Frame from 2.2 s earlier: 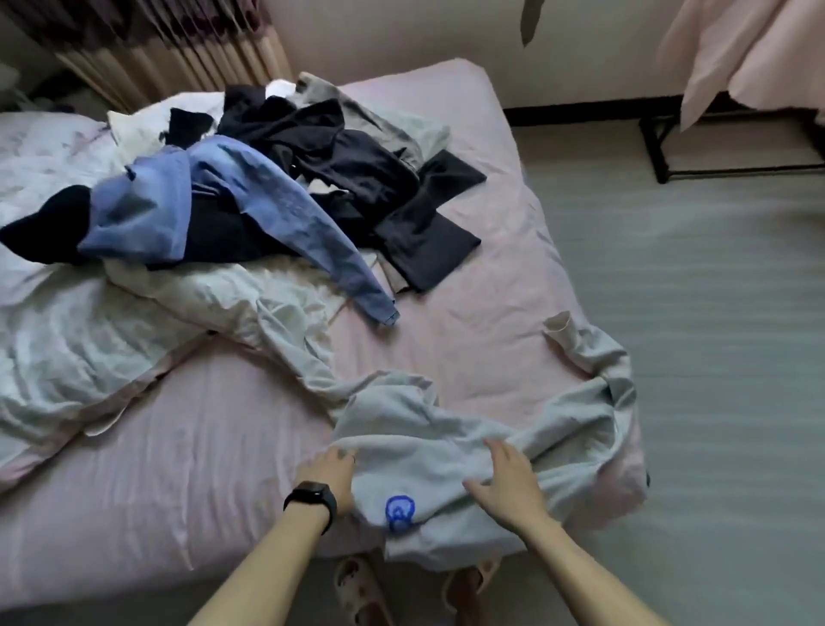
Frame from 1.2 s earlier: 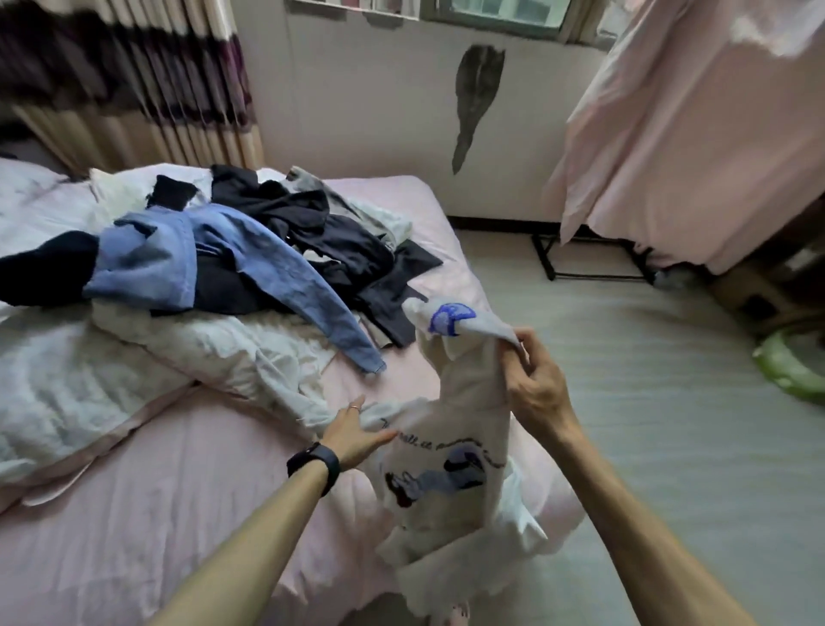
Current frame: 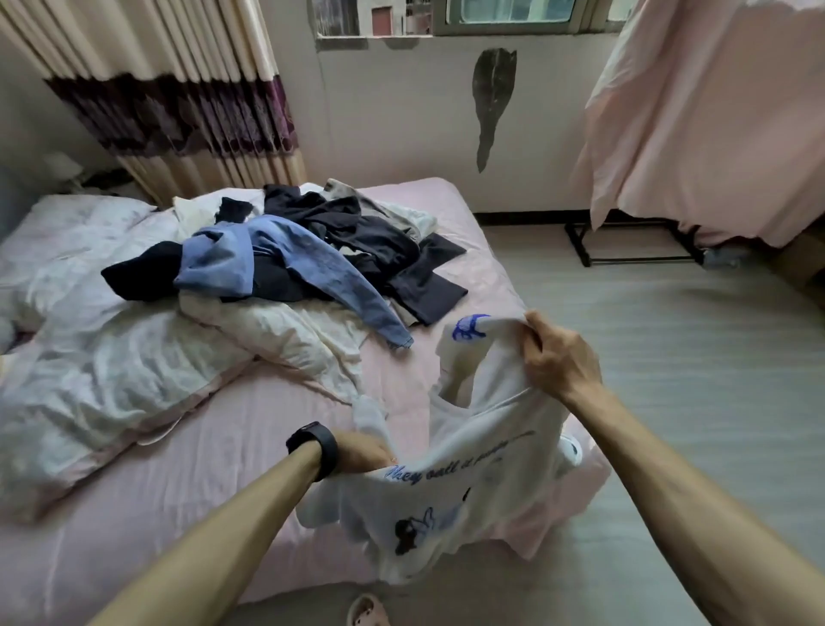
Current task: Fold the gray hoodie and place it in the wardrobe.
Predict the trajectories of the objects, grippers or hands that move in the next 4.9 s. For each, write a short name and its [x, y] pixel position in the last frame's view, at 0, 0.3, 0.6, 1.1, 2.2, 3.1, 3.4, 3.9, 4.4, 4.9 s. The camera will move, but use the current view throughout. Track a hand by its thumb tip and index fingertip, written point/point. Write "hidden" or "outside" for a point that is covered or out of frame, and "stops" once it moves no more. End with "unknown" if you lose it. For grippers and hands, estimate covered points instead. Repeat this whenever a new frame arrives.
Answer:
gray hoodie: [451, 484] [417, 497] [403, 499] [401, 523] [374, 396] [395, 400] [379, 378] [385, 389] [377, 389] [352, 402]
left hand: [393, 481]/[391, 491] [336, 420]/[327, 428] [325, 473]/[303, 468] [296, 532]/[320, 481] [332, 381]/[332, 359] [331, 423]/[318, 415] [297, 389]/[290, 380] [306, 431]/[313, 419] [290, 419]/[286, 425] [216, 424]/[214, 420]
right hand: [523, 329]/[527, 327] [469, 400]/[482, 381] [470, 410]/[464, 383] [462, 419]/[453, 402] [399, 376]/[407, 356] [370, 403]/[370, 384] [364, 386]/[355, 361] [371, 417]/[372, 392] [356, 432]/[366, 404] [329, 437]/[332, 416]

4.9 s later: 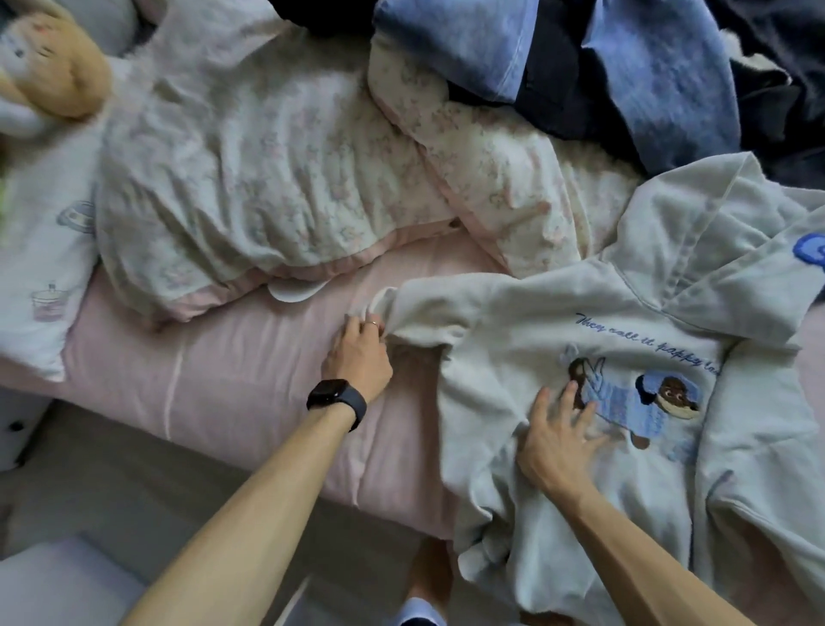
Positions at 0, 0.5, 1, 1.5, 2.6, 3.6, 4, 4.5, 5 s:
gray hoodie: [619, 432] [612, 418] [589, 388] [581, 364] [490, 290] [495, 268] [415, 300] [515, 328] [634, 424]
left hand: [382, 342]/[379, 326] [383, 348]/[360, 313] [304, 225]/[323, 236] [341, 281]/[318, 246] [219, 166]/[224, 214] [184, 205]/[177, 205] [193, 204]/[183, 203] [401, 266]/[412, 246] [485, 391]/[461, 324]
right hand: [532, 432]/[546, 392] [419, 349]/[433, 277] [472, 338]/[480, 290] [396, 285]/[458, 243] [314, 238]/[323, 228] [301, 187]/[302, 184] [257, 168]/[259, 168] [430, 236]/[434, 245] [666, 503]/[664, 506]

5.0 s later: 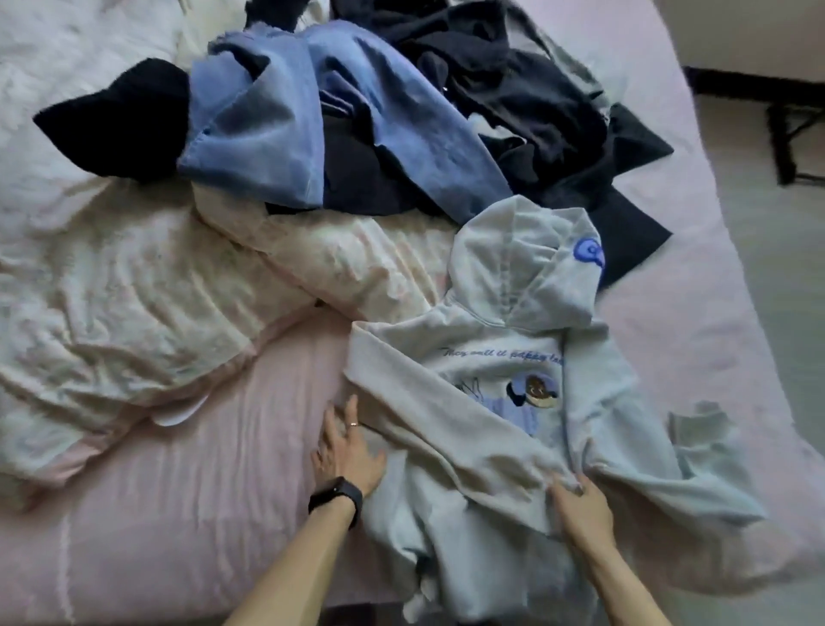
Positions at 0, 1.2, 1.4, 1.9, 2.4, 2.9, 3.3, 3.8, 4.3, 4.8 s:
gray hoodie: [509, 432] [493, 426] [479, 431] [481, 424] [486, 423] [482, 413] [484, 418] [491, 417] [493, 416] [500, 424]
left hand: [386, 447]/[349, 394] [361, 418]/[353, 417] [340, 419]/[332, 414] [330, 422]/[337, 412] [364, 395]/[355, 401] [352, 379]/[348, 383] [342, 382]/[340, 389] [348, 405]/[353, 393] [402, 352]/[391, 328] [419, 330]/[408, 321]
right hand: [553, 491]/[555, 493] [385, 338]/[409, 356] [395, 333]/[395, 344] [428, 364]/[438, 384] [391, 331]/[408, 338] [369, 345]/[411, 335] [429, 322]/[438, 335] [429, 334]/[431, 355] [449, 437]/[466, 422] [563, 489]/[578, 496]

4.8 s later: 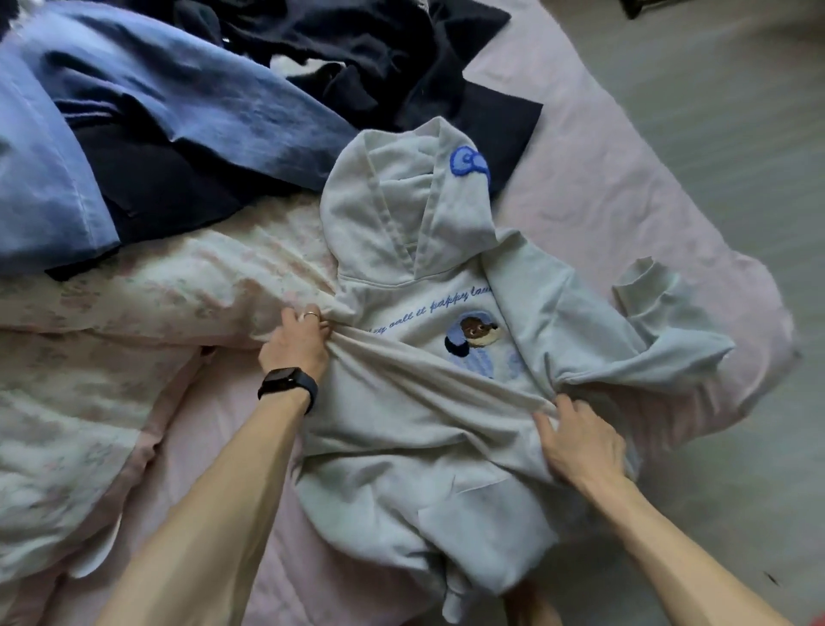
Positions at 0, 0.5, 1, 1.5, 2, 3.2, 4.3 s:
gray hoodie: [451, 381] [459, 381] [461, 383] [453, 420] [455, 421] [555, 443] [581, 306]
left hand: [322, 325]/[308, 320] [400, 464]/[379, 414] [429, 580]/[384, 564] outside [454, 620]/[429, 566] [656, 431]/[647, 396] [677, 264]/[674, 240]
right hand: [540, 413]/[558, 411] [492, 438]/[511, 380] [491, 570]/[487, 504] [529, 606]/[514, 528] [597, 558]/[610, 527] [724, 419]/[733, 402] [754, 259]/[763, 277]

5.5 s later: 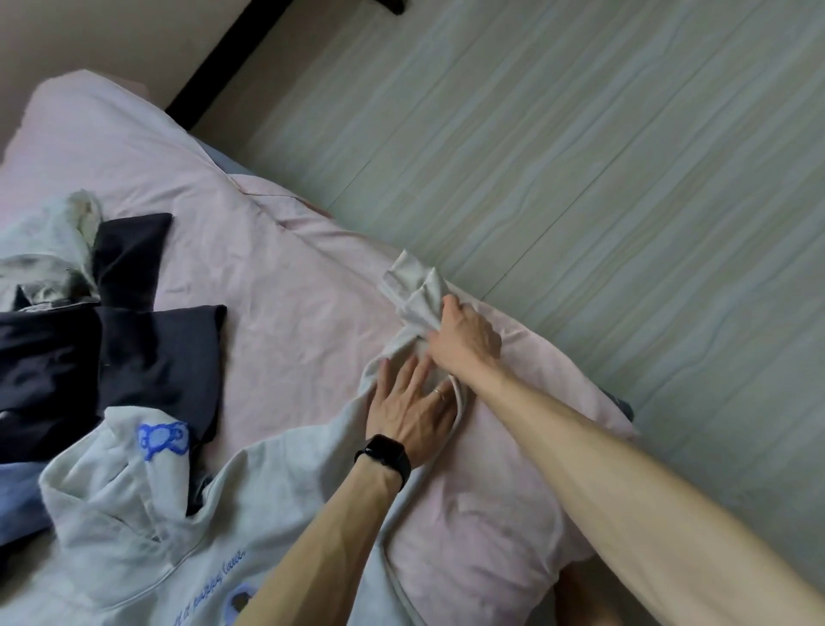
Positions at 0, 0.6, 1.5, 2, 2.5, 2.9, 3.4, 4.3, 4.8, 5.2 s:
gray hoodie: [245, 542] [285, 495] [260, 593] outside outside outside outside outside outside outside
left hand: [450, 400]/[453, 375] [491, 362]/[480, 319] [388, 463]/[361, 422] [299, 492]/[359, 500] outside outside outside [76, 573]/[48, 562] outside outside
right hand: [429, 329]/[449, 309] [505, 308]/[507, 303] [572, 351]/[580, 352] [374, 558]/[366, 517] outside outside outside [141, 465]/[177, 422] [39, 464]/[30, 456] outside

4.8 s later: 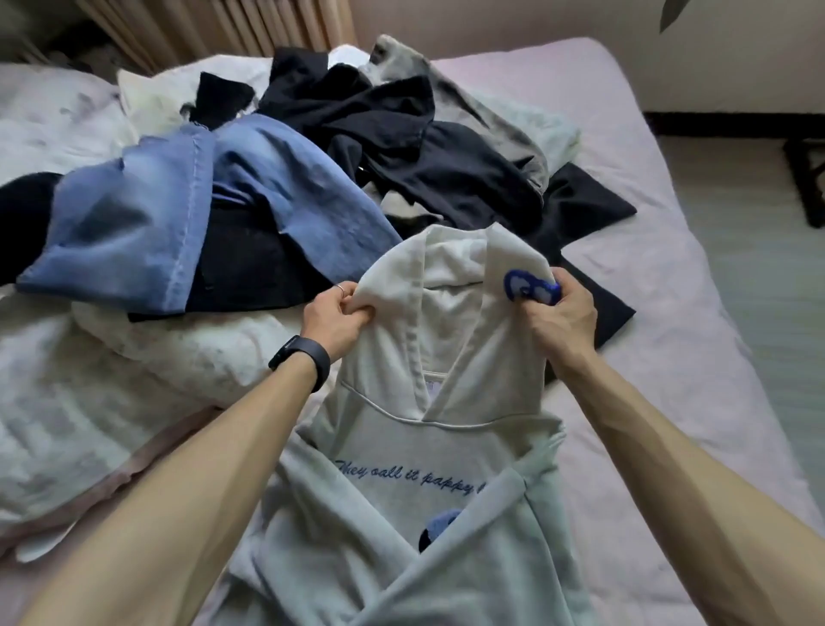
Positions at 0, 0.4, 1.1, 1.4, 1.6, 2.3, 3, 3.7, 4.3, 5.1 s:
gray hoodie: [419, 503] [405, 445] [407, 555] [418, 526] [409, 512] [401, 518] [384, 553] [408, 571] [315, 587] [268, 558]
left hand: [371, 310]/[372, 303] [345, 249]/[343, 240] [309, 386]/[304, 359] [322, 354]/[316, 355] [257, 315]/[257, 320] [363, 464]/[379, 405] outside outside outside outside
right hand: [522, 296]/[525, 285] [516, 224]/[516, 208] [507, 427]/[537, 401] [539, 364]/[545, 373] [556, 334]/[558, 343] [471, 477]/[489, 434] outside/[590, 620] [566, 535]/[570, 543] [367, 484]/[378, 451] [222, 578]/[254, 504]

